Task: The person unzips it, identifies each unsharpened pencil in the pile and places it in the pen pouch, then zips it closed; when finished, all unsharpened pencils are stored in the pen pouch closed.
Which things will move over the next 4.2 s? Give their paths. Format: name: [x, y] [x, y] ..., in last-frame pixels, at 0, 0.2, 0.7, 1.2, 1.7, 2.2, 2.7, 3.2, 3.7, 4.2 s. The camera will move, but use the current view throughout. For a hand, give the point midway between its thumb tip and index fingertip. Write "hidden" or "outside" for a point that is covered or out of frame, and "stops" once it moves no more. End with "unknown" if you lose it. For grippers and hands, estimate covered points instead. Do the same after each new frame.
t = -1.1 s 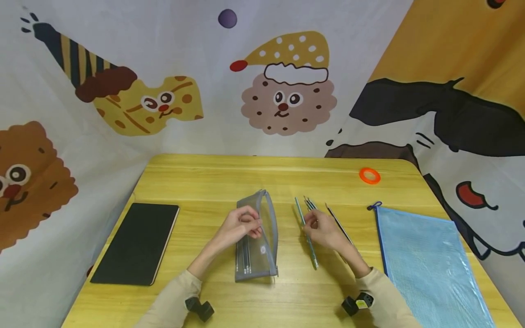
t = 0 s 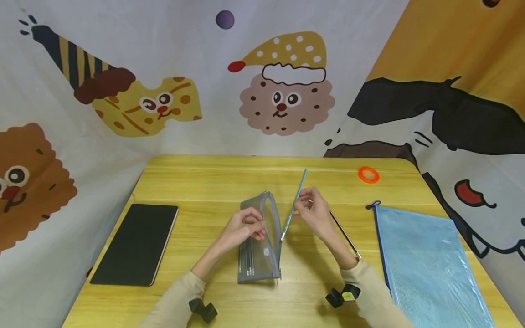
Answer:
gray mesh pen pouch: [261, 239] [263, 239] [263, 238] [262, 237] [261, 236] [262, 232] [262, 229] [260, 228] [258, 227] [257, 223]
teal unsharpened pencil: [294, 205] [285, 206] [273, 224] hidden hidden hidden hidden hidden hidden hidden
left hand: [267, 225] [268, 224] [269, 222] [268, 222] [267, 220] [266, 217] [265, 213] [263, 213] [263, 224] [267, 256]
right hand: [299, 201] [289, 202] [276, 219] [272, 226] [275, 224] [287, 244] [282, 263] [282, 258] [278, 257] [274, 256]

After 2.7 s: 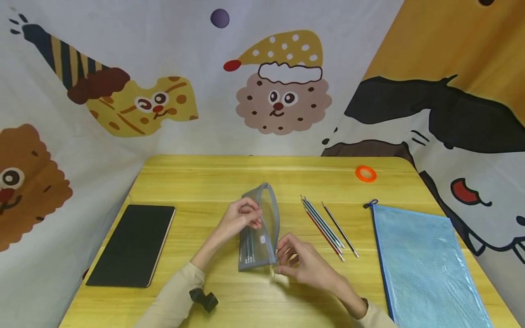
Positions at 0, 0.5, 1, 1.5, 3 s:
gray mesh pen pouch: [259, 229] [257, 228] [255, 227] [253, 223] [269, 217]
left hand: [262, 213] [260, 213] [259, 224] [264, 257] [259, 250]
right hand: [278, 263] [279, 258] [275, 257] [271, 256] [270, 245]

